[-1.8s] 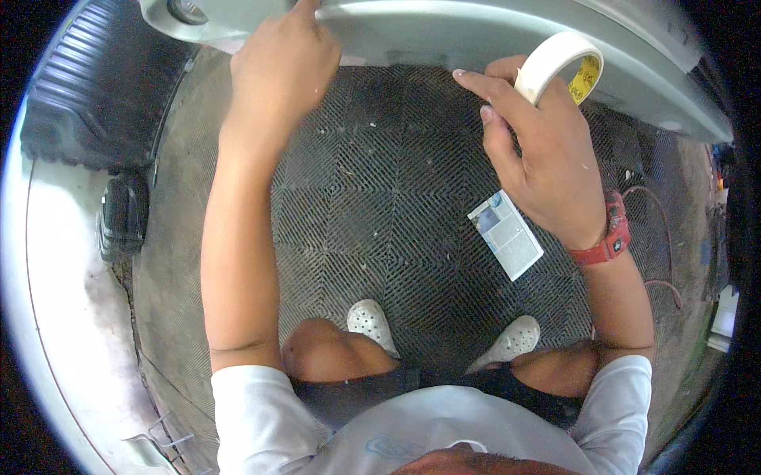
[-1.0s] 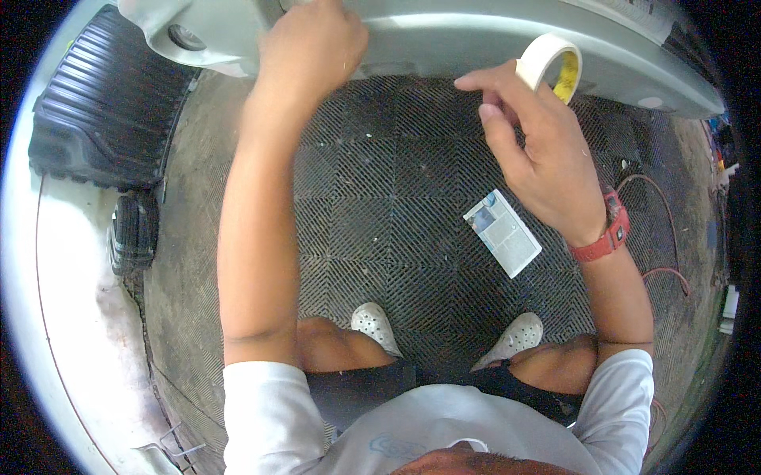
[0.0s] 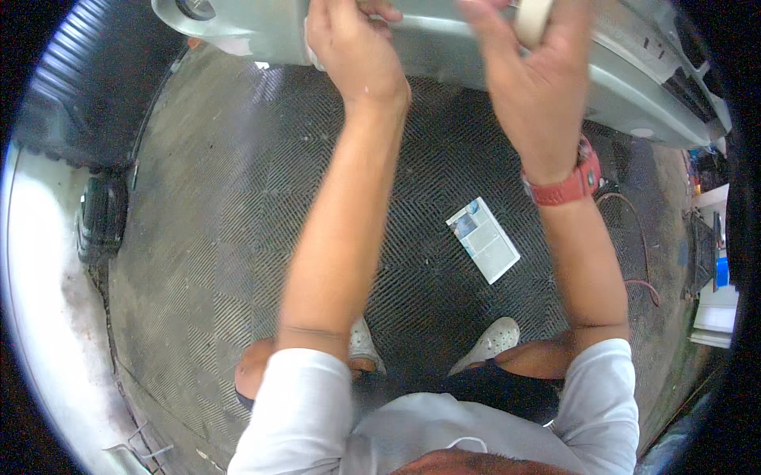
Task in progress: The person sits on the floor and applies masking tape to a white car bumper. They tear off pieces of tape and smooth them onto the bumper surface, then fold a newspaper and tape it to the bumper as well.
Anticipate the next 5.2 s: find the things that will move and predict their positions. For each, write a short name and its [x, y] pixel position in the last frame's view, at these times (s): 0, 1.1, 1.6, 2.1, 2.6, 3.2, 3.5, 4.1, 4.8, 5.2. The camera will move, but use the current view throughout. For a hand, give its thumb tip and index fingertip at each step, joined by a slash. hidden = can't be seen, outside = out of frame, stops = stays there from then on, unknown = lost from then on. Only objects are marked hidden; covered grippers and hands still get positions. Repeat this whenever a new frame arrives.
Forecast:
roll of masking tape: [534, 19] hidden hidden hidden outside outside hidden hidden hidden hidden
left hand: outside [294, 44]/[335, 15] unknown
right hand: [454, 16]/outside outside outside [371, 6]/outside [381, 0]/outside [367, 7]/outside [364, 5]/[353, 1] [365, 2]/[357, 5] [365, 4]/[355, 5] [363, 3]/outside

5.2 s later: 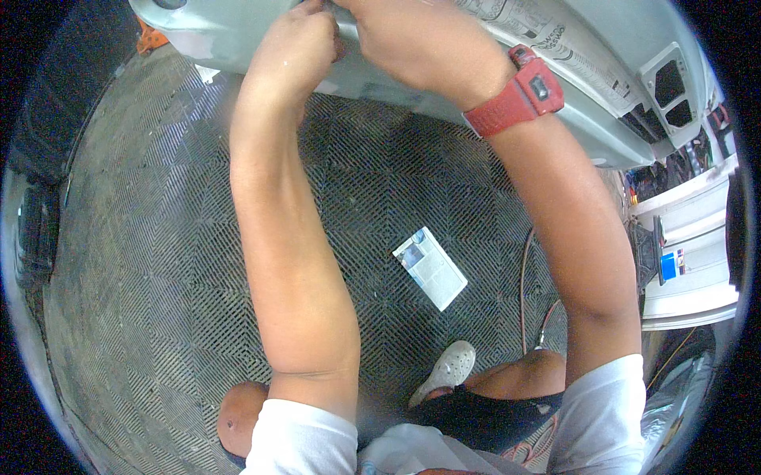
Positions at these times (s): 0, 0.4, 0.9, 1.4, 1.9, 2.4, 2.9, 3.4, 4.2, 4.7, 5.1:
roll of masking tape: hidden hidden outside [472, 97] [485, 116] [526, 46] [541, 32] [538, 34] [546, 41] [519, 75] [481, 156]
strip of masking tape: hidden hidden hidden hidden [426, 88] [413, 14] [420, 4] hidden hidden hidden hidden
left hand: [324, 46]/[330, 28] [331, 18]/[346, 12] [344, 21]/[351, 0] [467, 91]/[447, 76] [395, 24]/[383, 23] outside outside outside outside outside [453, 55]/[443, 50]
right hand: [369, 18]/[359, 7] [356, 22]/[359, 11] [362, 10]/outside [464, 118]/[480, 42] [461, 144]/[463, 134] [428, 16]/[436, 29] outside outside outside [504, 86]/[516, 53] [487, 129]/[468, 112]

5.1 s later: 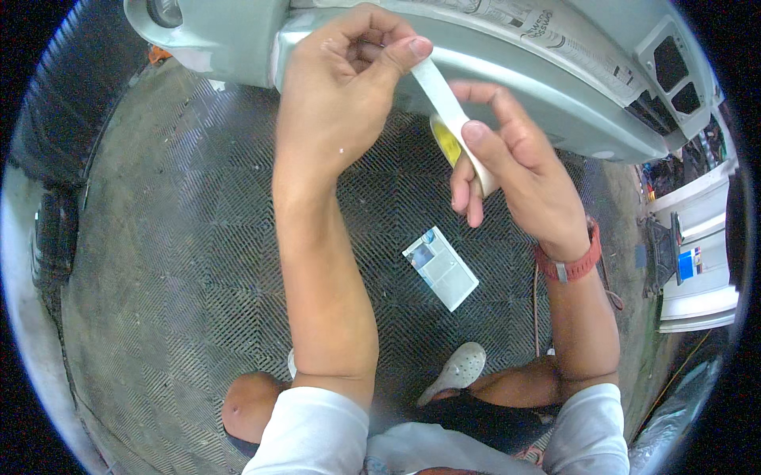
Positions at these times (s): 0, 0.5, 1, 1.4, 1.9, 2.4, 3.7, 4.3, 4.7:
roll of masking tape: [461, 152] [453, 47] [477, 29] outside outside outside [436, 54] [464, 120] [466, 117]
strip of masking tape: [440, 95] [377, 36] [334, 10] [324, 9] hidden hidden hidden hidden hidden
left hand: [423, 52]/[414, 48] outside [280, 27]/[272, 30] [299, 20]/[257, 25] [329, 26]/outside [316, 14]/outside [352, 26]/[336, 4] [442, 109]/[432, 60] [442, 123]/[441, 83]
right hand: [462, 124]/[447, 108] [407, 80]/[416, 72] outside outside outside outside [406, 52]/[422, 4] [457, 154]/[478, 75] [450, 151]/[486, 67]

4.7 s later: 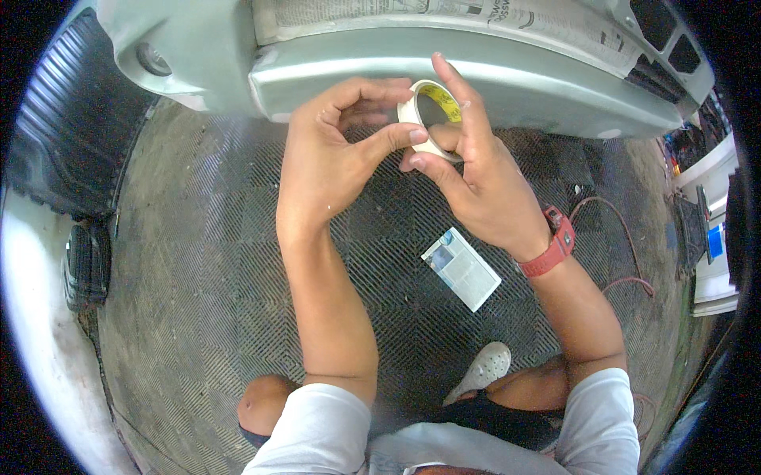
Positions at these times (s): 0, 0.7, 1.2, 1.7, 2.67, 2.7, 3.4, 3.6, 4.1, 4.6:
roll of masking tape: [433, 120] [457, 105] [462, 16] [347, 0] [414, 4] [407, 5] [432, 84] [451, 150] [468, 156] [452, 186]
strip of masking tape: hidden [295, 76] [310, 25] hidden hidden hidden hidden hidden hidden hidden
left hand: [410, 130]/[403, 90] [276, 47]/[274, 56] [296, 43]/[251, 46] [275, 44]/[259, 34] [271, 46]/[284, 19] [275, 44]/[288, 18] [278, 33]/[286, 8] [280, 38]/[282, 17] [455, 110]/[442, 104] [305, 32]/[287, 33]
right hand: [421, 158]/[444, 63] [425, 154]/[437, 118] [341, 28]/[363, 16] outside outside outside [350, 92]/[383, 94] [404, 184]/[406, 155] [472, 162]/[468, 124] [438, 221]/[439, 211]

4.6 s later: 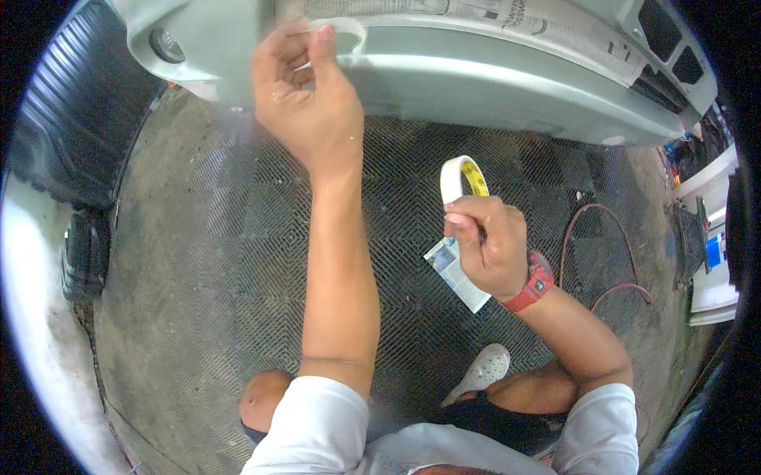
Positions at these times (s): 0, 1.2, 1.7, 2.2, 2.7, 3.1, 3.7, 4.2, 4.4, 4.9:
roll of masking tape: [464, 184] [452, 192] [454, 194] [453, 194] [476, 258] [485, 290] [492, 315] [490, 328] [494, 318] [632, 250]
folded newspaper with blue pictures: [461, 273] [461, 273] [461, 273] [461, 273] [461, 273] [461, 273] [461, 273] [459, 266] [488, 253] [557, 264]
left hand: [328, 25]/[309, 25] [337, 6]/outside [331, 3]/outside [423, 17]/outside [391, 31]/[380, 21] [445, 67]/[417, 54] [461, 272]/[458, 252] [471, 274]/[468, 251] [484, 281]/[489, 254] [554, 242]/[544, 246]
right hand: [449, 218]/[451, 208] [445, 211]/[445, 207] [448, 214]/[447, 210] [453, 207]/[453, 205] [484, 199]/[486, 199] [499, 230]/[497, 221] [466, 288]/[485, 295] [473, 294]/[471, 302] [499, 285]/[496, 288] [613, 237]/[615, 236]

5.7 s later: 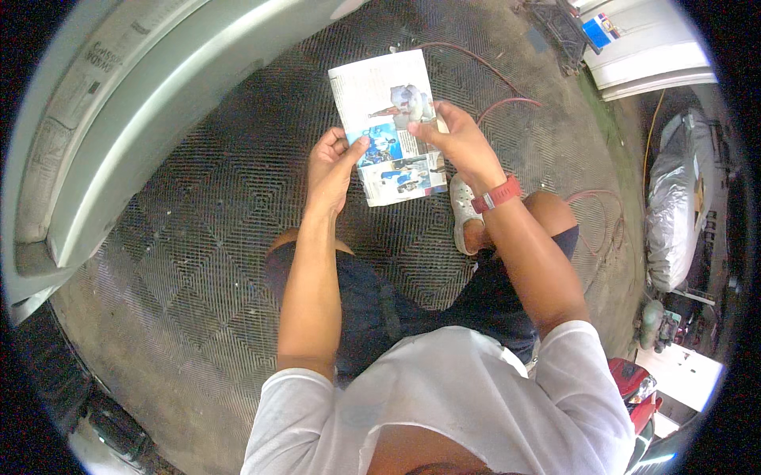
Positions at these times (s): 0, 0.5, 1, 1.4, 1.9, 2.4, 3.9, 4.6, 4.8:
roll of masking tape: [441, 121] [421, 148] [424, 87] [403, 78] [391, 87] [417, 76] [424, 61] [414, 90] [405, 98]
folded newspaper with blue pictures: [388, 127] [342, 133] [355, 118] [348, 121] [350, 132] [365, 97] [399, 120] [407, 143] [390, 157]
left hand: [366, 139]/[358, 128] [302, 134]/[275, 128] [308, 156]/[299, 139] [316, 158]/[292, 140] [305, 154]/[292, 142] [382, 91]/[375, 95] [388, 116]/[378, 115] [383, 135]/[368, 154] [375, 141]/[356, 153]
right hand: [412, 129]/[412, 116] [399, 131]/[396, 124] [404, 97]/[409, 64] [394, 97]/[379, 83] [380, 95]/[373, 94] [403, 71]/[393, 75] [406, 104]/[399, 79] [417, 121]/[412, 126] [404, 132]/[399, 134]

